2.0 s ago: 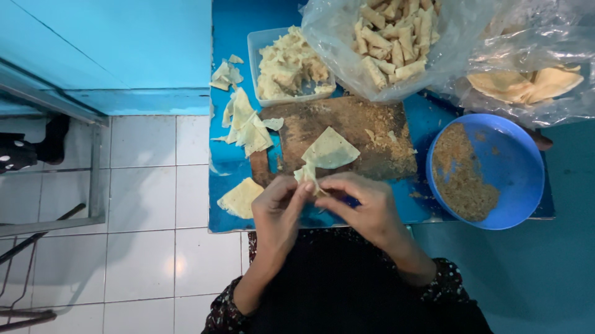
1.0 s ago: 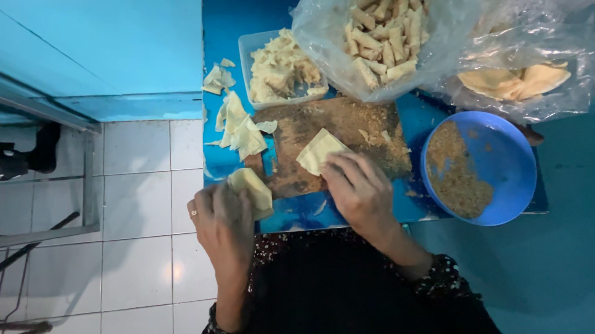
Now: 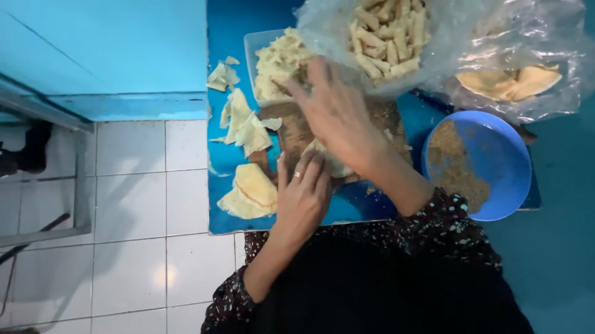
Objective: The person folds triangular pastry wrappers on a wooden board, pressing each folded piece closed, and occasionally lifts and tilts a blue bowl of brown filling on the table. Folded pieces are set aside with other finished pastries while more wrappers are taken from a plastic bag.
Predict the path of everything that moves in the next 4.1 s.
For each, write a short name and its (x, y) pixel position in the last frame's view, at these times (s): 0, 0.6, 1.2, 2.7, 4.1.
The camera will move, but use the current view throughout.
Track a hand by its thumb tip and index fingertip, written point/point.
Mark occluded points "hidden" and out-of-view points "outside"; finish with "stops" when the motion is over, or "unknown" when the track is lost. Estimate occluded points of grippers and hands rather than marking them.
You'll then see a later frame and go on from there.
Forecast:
left hand: (328, 183)/(325, 163) (325, 183)/(326, 166) (322, 193)/(322, 173) (314, 195)/(314, 173) (299, 178)/(292, 162)
right hand: (312, 100)/(294, 76) (304, 94)/(283, 91) (343, 143)/(320, 131) (395, 152)/(371, 132) (317, 188)/(306, 162)

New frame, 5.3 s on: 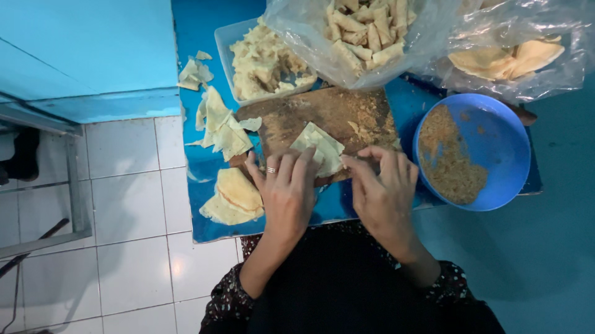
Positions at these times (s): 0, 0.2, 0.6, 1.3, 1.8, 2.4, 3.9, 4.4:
triangular pastry wrapper: (319, 149) (318, 150) (314, 147) (312, 150) (312, 146) (313, 149) (303, 150) (309, 152)
left hand: (311, 166)/(309, 147) (311, 166)/(309, 153) (307, 170)/(305, 165) (299, 179)/(304, 162) (303, 167)/(298, 158) (305, 163)/(302, 155) (304, 169)/(307, 142) (307, 166)/(307, 155)
right hand: (352, 170)/(346, 156) (349, 169)/(344, 156) (330, 168)/(327, 157) (328, 169)/(324, 158) (318, 177)/(318, 162) (328, 165)/(325, 161) (316, 146)/(321, 138) (324, 157)/(328, 150)

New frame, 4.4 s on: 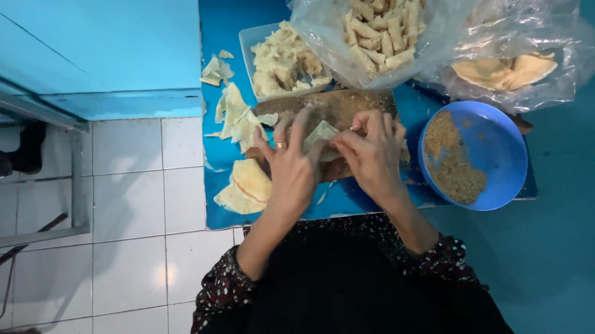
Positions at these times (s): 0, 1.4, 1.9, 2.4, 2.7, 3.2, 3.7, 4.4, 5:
triangular pastry wrapper: (322, 138) hidden (389, 65) stops
left hand: (318, 153)/(319, 143) (314, 155)/(310, 150) (311, 153)/(307, 139) (309, 156)/(306, 140) (309, 156)/(308, 141) (310, 156)/(307, 145) (315, 155)/(317, 134) (325, 164)/(323, 153) (326, 164)/(320, 154)
right hand: (335, 146)/(339, 139) (422, 48)/(420, 24) (379, 153)/(370, 130) (337, 150)/(335, 132) (369, 145)/(369, 119) (371, 142)/(375, 124) (354, 148)/(359, 131) (348, 154)/(344, 144) (340, 162)/(339, 151)

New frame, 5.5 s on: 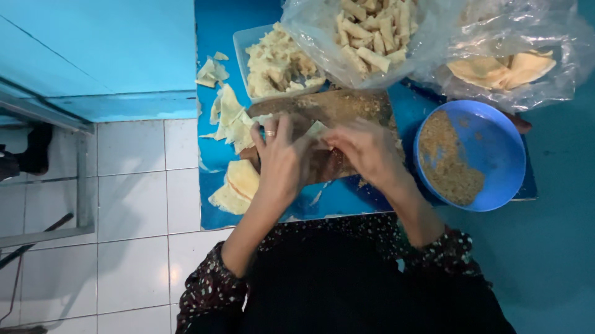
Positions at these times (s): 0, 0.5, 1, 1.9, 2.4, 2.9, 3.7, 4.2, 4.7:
triangular pastry wrapper: (317, 135) (318, 133) (319, 133) (319, 135) (321, 135) (313, 130) (337, 99) (294, 178) (297, 182)
left hand: (313, 148)/(311, 141) (315, 148)/(314, 141) (313, 147)/(312, 140) (315, 148)/(311, 143) (311, 148)/(313, 138) (246, 163)/(238, 146) (237, 182)/(226, 164) (293, 195)/(291, 183) (298, 197)/(292, 182)
right hand: (331, 144)/(327, 134) (329, 143)/(326, 135) (329, 150)/(328, 141) (328, 150)/(331, 139) (326, 144)/(328, 132) (311, 111)/(321, 101) (344, 105)/(352, 91) (306, 190)/(304, 184) (313, 192)/(311, 183)

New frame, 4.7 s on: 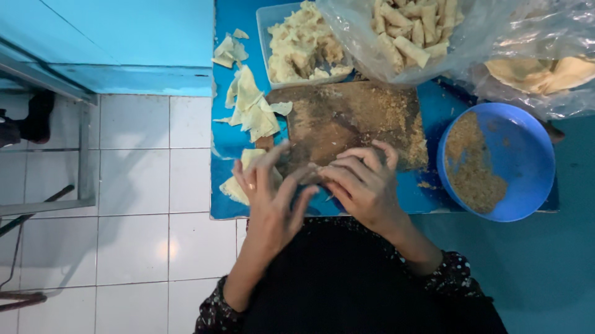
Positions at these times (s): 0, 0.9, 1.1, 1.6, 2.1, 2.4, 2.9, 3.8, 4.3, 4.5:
triangular pastry wrapper: (314, 171) (321, 165) (322, 165) (321, 163) (322, 162) (327, 162) (329, 160) (324, 161) (330, 158) (332, 158)
left hand: (311, 185)/(306, 170) (311, 152)/(307, 133) (310, 183)/(308, 171) (314, 176)/(310, 173) (316, 171)/(314, 159) (312, 181)/(320, 159) (323, 177)/(322, 164) (323, 179)/(324, 165) (319, 177)/(322, 164) (318, 175)/(322, 162)
right hand: (325, 180)/(325, 171) (328, 185)/(330, 181) (332, 181)/(329, 177) (329, 168)/(334, 159) (333, 170)/(334, 162) (337, 163)/(333, 148) (337, 113)/(327, 83) (348, 166)/(323, 148) (336, 101)/(328, 79) (353, 136)/(341, 125)

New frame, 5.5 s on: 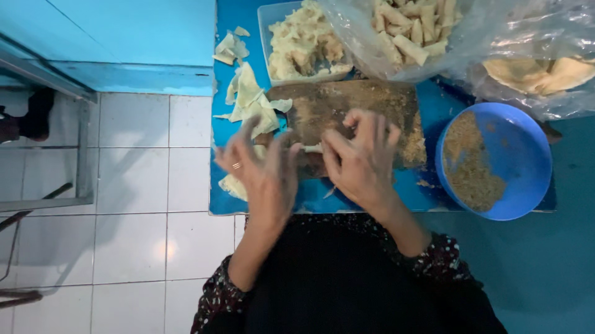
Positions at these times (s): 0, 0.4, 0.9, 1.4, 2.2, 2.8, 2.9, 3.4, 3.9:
triangular pastry wrapper: (312, 148) (313, 158) (401, 46) stops
triangular pastry wrapper: (257, 167) (260, 168) (263, 176) (368, 128) (319, 157) (256, 175) (260, 178) (321, 174) (338, 171)
triangular pastry wrapper: hidden hidden hidden hidden (323, 170) (328, 135) (319, 143) stops
left hand: (297, 148)/(288, 139) (253, 176)/(238, 157) (255, 175)/(247, 165) (255, 174)/(242, 150) (301, 165)/(312, 171) (227, 176)/(241, 177) (231, 178)/(245, 181) (305, 191)/(308, 181) (313, 182)/(303, 170)
right hand: (323, 144)/(328, 140) (324, 155)/(326, 144) (315, 146)/(327, 95) (374, 128)/(376, 94) (332, 159)/(331, 149) (341, 160)/(338, 153) (339, 163)/(329, 156) (330, 184)/(333, 157) (351, 167)/(350, 135)

